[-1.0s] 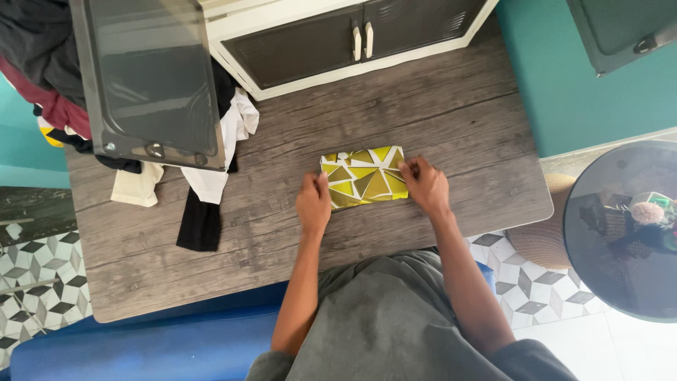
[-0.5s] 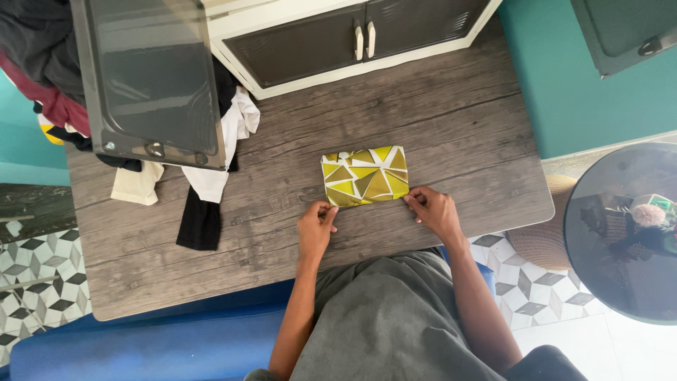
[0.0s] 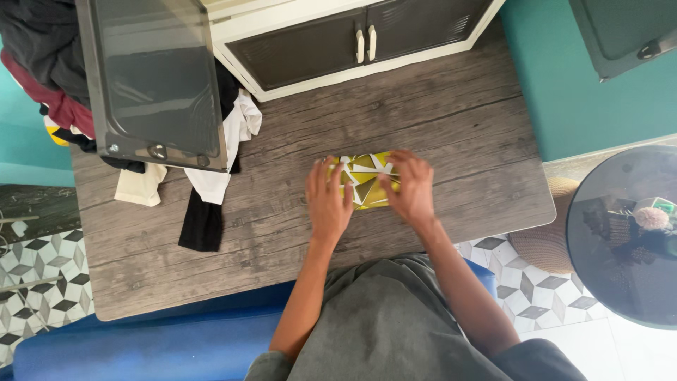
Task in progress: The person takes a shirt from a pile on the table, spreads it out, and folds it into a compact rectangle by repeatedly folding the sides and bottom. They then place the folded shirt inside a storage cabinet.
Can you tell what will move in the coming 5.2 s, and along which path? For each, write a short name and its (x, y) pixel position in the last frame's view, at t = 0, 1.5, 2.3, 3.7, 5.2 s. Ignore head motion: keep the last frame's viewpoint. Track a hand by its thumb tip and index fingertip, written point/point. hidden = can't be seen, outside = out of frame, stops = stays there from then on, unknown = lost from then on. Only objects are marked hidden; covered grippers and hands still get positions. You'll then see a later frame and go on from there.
folded yellow geometric-patterned shirt: (367, 180) (364, 183) (363, 179) (428, 11) outside
left hand: (348, 183)/(339, 166) (361, 184)/(353, 161) (333, 186)/(312, 173) (370, 12)/outside outside
right hand: (383, 176)/(391, 161) (366, 185)/(373, 159) (402, 170)/(415, 154) outside outside

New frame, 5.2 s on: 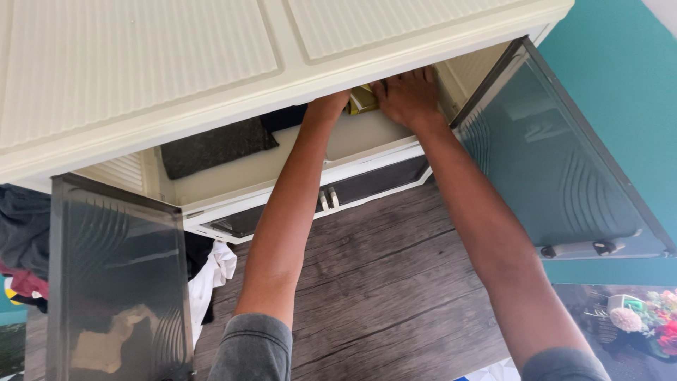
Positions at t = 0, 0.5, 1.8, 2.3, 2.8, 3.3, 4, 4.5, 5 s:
left hand: (348, 70)/(346, 56) (356, 81)/(352, 67) (352, 120)/(350, 81) (366, 118)/(355, 86) (377, 96)/(364, 81) (378, 111)/(370, 84) (378, 117)/(366, 77) (349, 100)/(337, 82) (320, 127)/(295, 86)
right hand: (372, 79)/(387, 58) (361, 89)/(370, 63) (361, 102)/(364, 68) (371, 83)/(377, 69) (383, 77)/(387, 64) (376, 77)/(384, 66) (368, 82)/(375, 61) (359, 94)/(366, 59) (356, 105)/(360, 61)

